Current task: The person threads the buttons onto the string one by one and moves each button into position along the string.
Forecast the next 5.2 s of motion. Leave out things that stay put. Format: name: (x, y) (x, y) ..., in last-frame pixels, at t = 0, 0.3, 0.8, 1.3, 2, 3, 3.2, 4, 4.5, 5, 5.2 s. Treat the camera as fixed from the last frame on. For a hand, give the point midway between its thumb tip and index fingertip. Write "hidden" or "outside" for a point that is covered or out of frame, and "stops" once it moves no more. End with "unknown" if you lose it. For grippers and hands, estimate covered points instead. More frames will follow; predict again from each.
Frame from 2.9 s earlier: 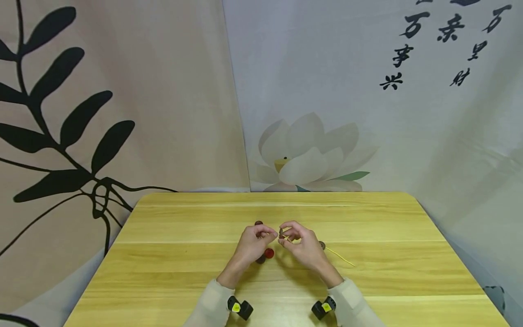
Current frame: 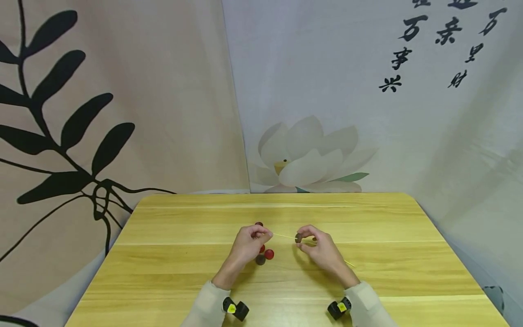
gray-brown button: (298, 238) (301, 239) (303, 241) (305, 242) (311, 244) (316, 245) stops
right hand: (292, 240) (294, 242) (297, 243) (299, 244) (307, 246) (310, 247) (311, 246) (311, 245) (311, 245) (306, 242) (297, 239)

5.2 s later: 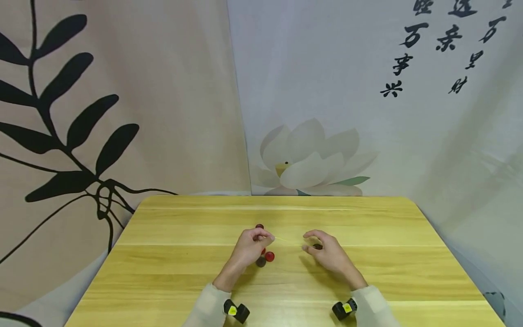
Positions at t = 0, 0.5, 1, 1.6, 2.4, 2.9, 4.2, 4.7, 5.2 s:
yellow string: (306, 246) (301, 246) (298, 246) (298, 248) (299, 248) (293, 256) (293, 260) stops
left hand: (269, 238) (270, 239) (270, 241) (270, 242) (269, 241) (259, 242) (257, 246) stops
right hand: (298, 241) (278, 239) (275, 242) (276, 244) stops

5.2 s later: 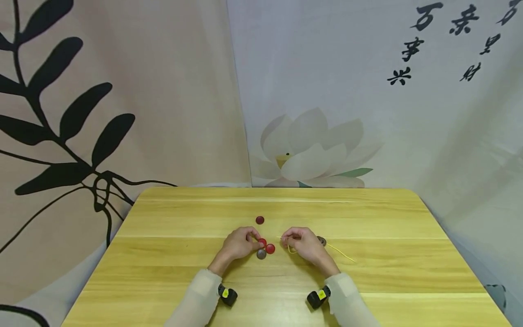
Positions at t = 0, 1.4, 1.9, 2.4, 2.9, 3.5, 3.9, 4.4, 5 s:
yellow string: (293, 253) (293, 250) (294, 250) (329, 246) stops
bright red button: (262, 243) (261, 241) (261, 235) (264, 234) (267, 234) (270, 231) (272, 231) (275, 231) (276, 232)
left hand: (257, 242) (254, 239) (254, 233) (256, 233) (260, 231) (263, 229) (266, 230) stops

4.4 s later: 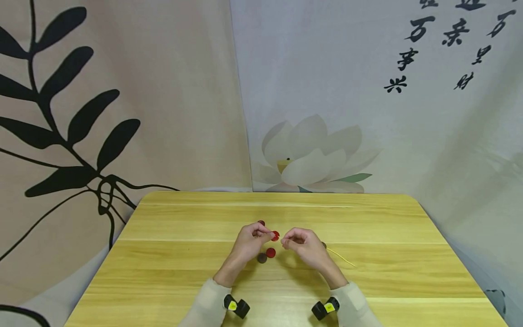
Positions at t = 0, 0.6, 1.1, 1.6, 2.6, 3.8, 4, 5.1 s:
yellow string: (328, 249) (328, 249) (328, 249) (328, 249) (327, 248) (296, 246) stops

